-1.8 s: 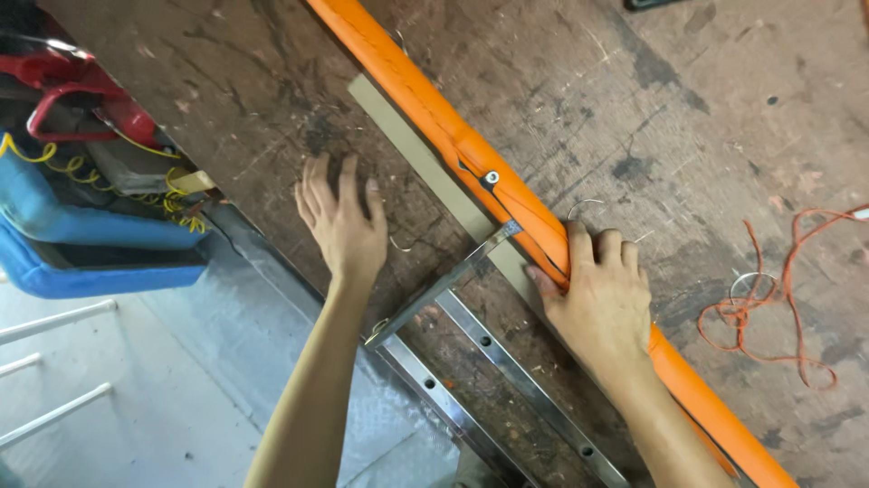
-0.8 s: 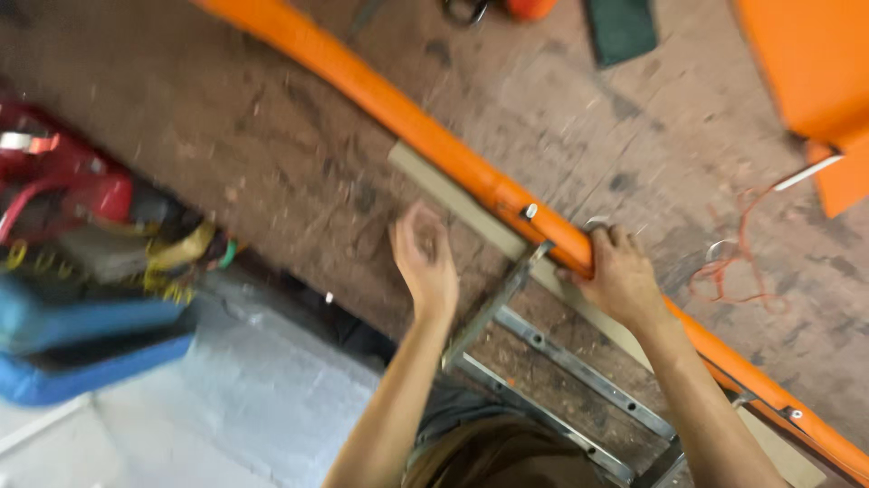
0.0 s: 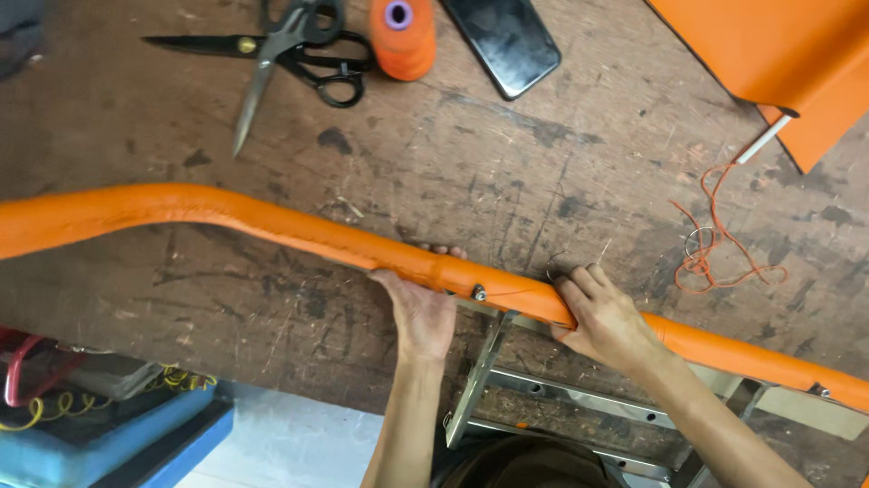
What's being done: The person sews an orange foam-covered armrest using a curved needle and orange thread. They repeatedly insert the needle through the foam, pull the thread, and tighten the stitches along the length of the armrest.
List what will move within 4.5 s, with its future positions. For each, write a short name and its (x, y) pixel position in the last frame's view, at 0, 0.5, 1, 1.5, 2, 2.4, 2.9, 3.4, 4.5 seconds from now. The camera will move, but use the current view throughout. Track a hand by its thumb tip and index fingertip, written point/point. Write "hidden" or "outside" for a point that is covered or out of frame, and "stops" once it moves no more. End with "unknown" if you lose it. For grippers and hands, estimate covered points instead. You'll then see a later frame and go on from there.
orange sewing thread: (516, 293) (522, 297) (525, 296) (529, 300) (528, 297) (527, 298) (525, 298) (528, 281) (547, 341)
left hand: (375, 276)/(421, 246) (442, 255)/(444, 250) (442, 251)/(445, 241) (449, 257)/(448, 236) (441, 275)/(446, 261) (435, 278)/(442, 282) (433, 276)/(422, 260) (433, 294)/(434, 290) (440, 304)/(443, 276)
right hand: (558, 327)/(561, 287) (563, 326)/(568, 285) (569, 327)/(573, 287) (576, 334)/(579, 295) (577, 331)/(579, 290) (572, 329)/(575, 291) (572, 330)/(575, 292) (570, 321)/(579, 287) (606, 381)/(582, 363)

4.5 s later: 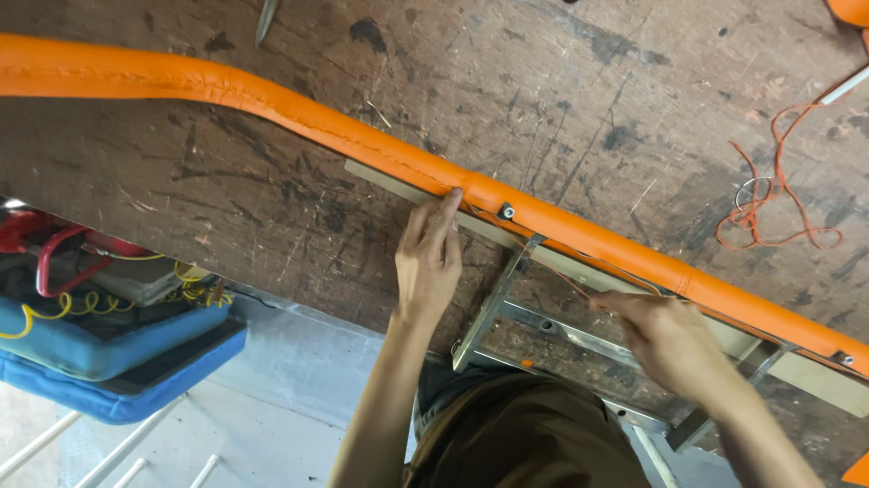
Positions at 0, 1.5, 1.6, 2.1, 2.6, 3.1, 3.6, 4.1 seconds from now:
orange padded armrest with metal frame: (513, 207) (511, 206) (511, 206) (511, 206) (511, 206) (511, 206) (502, 200) (496, 194)
curved needle: (597, 301) hidden hidden hidden hidden hidden (445, 197) hidden
orange sewing thread: (559, 275) (476, 321) (477, 314) (483, 307) (480, 307) (562, 274) hidden hidden
left hand: (448, 226)/(454, 194) (455, 201)/(455, 209) (452, 200)/(455, 209) (453, 197)/(457, 209) (451, 199)/(456, 210) (447, 199)/(452, 208) (448, 204)/(451, 205) (448, 208)/(449, 197)
right hand: (618, 320)/(594, 300) (530, 404)/(497, 379) (522, 394)/(497, 370) (531, 385)/(506, 365) (524, 382)/(502, 364) (659, 279)/(618, 237) (465, 202)/(463, 179) (462, 207)/(460, 191)

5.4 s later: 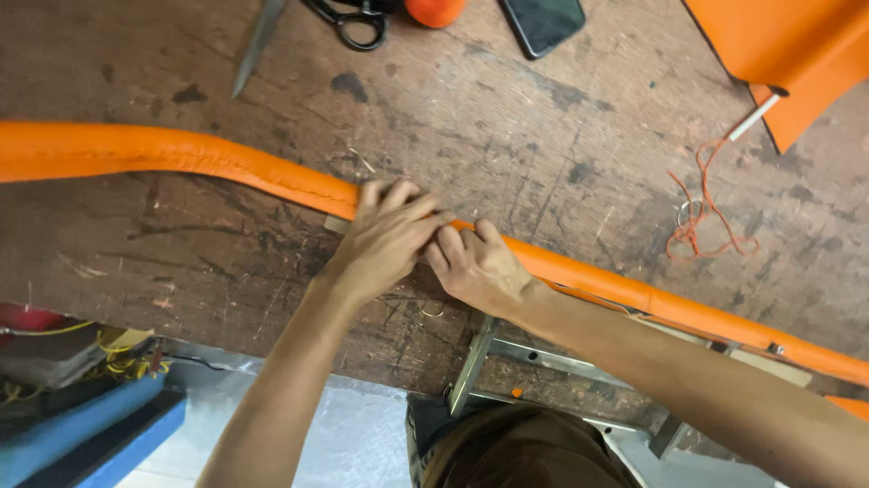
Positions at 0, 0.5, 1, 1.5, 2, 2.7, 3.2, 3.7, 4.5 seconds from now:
orange padded armrest with metal frame: (486, 244) (491, 229) (503, 236) (504, 236) (495, 242) stops
curved needle: hidden (448, 221) (539, 268) (666, 322) (707, 411) (806, 346) (657, 185) hidden hidden
orange sewing thread: hidden hidden (505, 255) (583, 317) (569, 321) (664, 296) (593, 243) hidden hidden
left hand: (417, 236)/(446, 217) (435, 235)/(449, 224) (440, 229)/(448, 226) (448, 234)/(449, 225) (398, 210)/(398, 201) (417, 255)/(407, 241) (419, 263)/(401, 247) (431, 267)/(414, 257) (416, 246)/(405, 238)
right hand: (450, 260)/(446, 249) (459, 267)/(456, 258) (547, 276)/(547, 269) (678, 343)/(673, 357) (718, 425)/(718, 437) (832, 359)/(810, 347) (640, 196)/(651, 161) (530, 146)/(531, 140) (507, 137)/(505, 131)

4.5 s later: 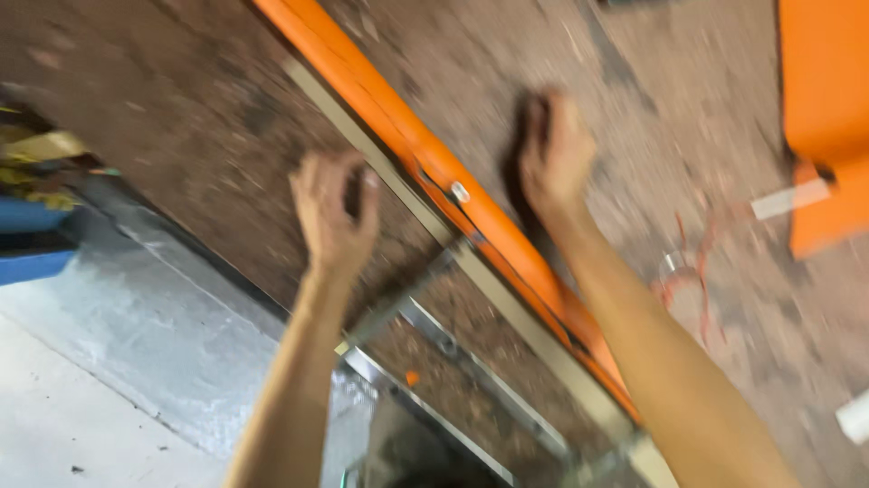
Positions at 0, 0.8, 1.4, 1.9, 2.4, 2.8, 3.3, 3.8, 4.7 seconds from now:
orange padded armrest with metal frame: (463, 194) (462, 207) (466, 206) (464, 213) (460, 210) stops
curved needle: hidden (529, 117) (521, 125) (410, 123) (401, 132) (397, 132) (396, 141) (396, 145) (397, 153)
orange sewing thread: hidden (539, 286) (540, 282) (479, 256) (476, 250) (473, 248) (473, 247) (467, 246) (468, 256)
left hand: (368, 171)/(360, 155) (408, 155)/(391, 171) (410, 170)/(403, 167) (412, 170)/(404, 166) (409, 168)/(399, 165) stops
right hand: (535, 101)/(537, 93) (534, 120)/(534, 122) (531, 126)/(533, 122) (425, 111)/(421, 101) (417, 120)/(407, 115) (416, 121)/(408, 120) (413, 123)/(417, 129) (412, 138)/(412, 136) (418, 134)/(420, 134)

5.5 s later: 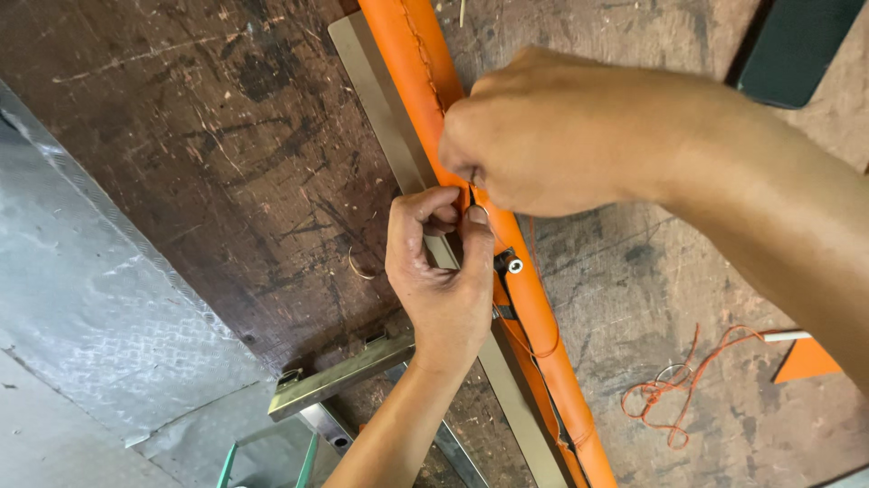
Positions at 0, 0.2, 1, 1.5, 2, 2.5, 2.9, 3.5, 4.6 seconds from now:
orange padded armrest with metal frame: (517, 268) (516, 270) (511, 260) (513, 259) (515, 256) (499, 242) (514, 240) (517, 251) (525, 231)
curved needle: (472, 178) (470, 188) (464, 170) (477, 143) (667, 374) (715, 435) outside (729, 483) outside
orange sewing thread: (545, 352) (539, 354) (520, 351) (534, 346) (594, 287) (609, 292) (688, 343) (680, 369) (729, 443)
left hand: (478, 216)/(461, 202) (475, 216)/(458, 201) (470, 205)/(449, 192) (437, 205)/(439, 185) (444, 210)/(444, 192) (450, 213)/(447, 185) (482, 235)/(490, 229) (531, 263)/(534, 259) (419, 234)/(432, 206)
right hand: (501, 172)/(504, 177) (506, 183)/(509, 178) (515, 174)/(474, 158) (527, 223)/(512, 198) (728, 425)/(691, 386) outside outside outside outside

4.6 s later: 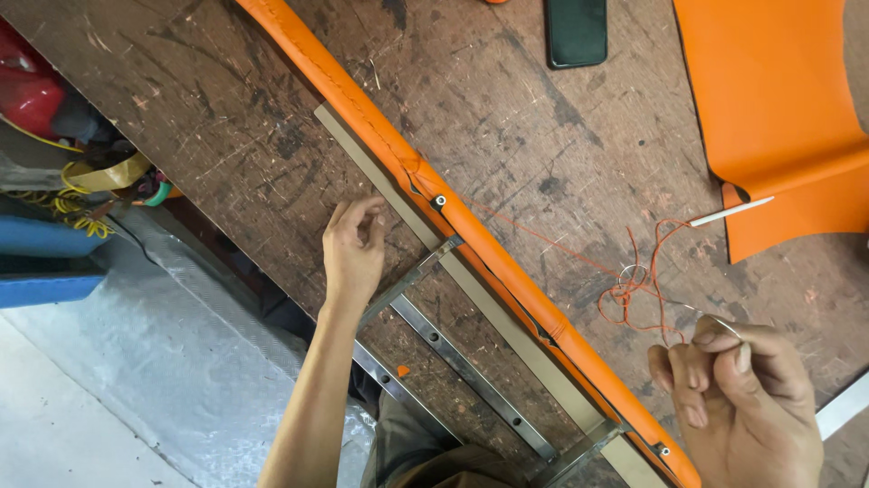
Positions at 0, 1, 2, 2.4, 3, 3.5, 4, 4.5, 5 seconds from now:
curved needle: (728, 328) (704, 179) (417, 147) (407, 141) (415, 180) (436, 214) (451, 182) (565, 248) (584, 264)
orange sewing thread: (570, 252) (566, 182) (415, 174) (421, 176) (414, 171) (410, 174) (420, 172) (506, 221) (540, 237)
left hand: (379, 217)/(382, 197) (339, 159)/(323, 136) (354, 161)/(330, 132) stops
right hand: (742, 359)/(724, 354) (804, 189)/(772, 182) (422, 141)/(414, 138) (415, 130)/(410, 132) (415, 167)/(400, 162) (441, 200)/(434, 207) (443, 190)/(437, 171) (571, 254)/(567, 249) (596, 271)/(589, 261)

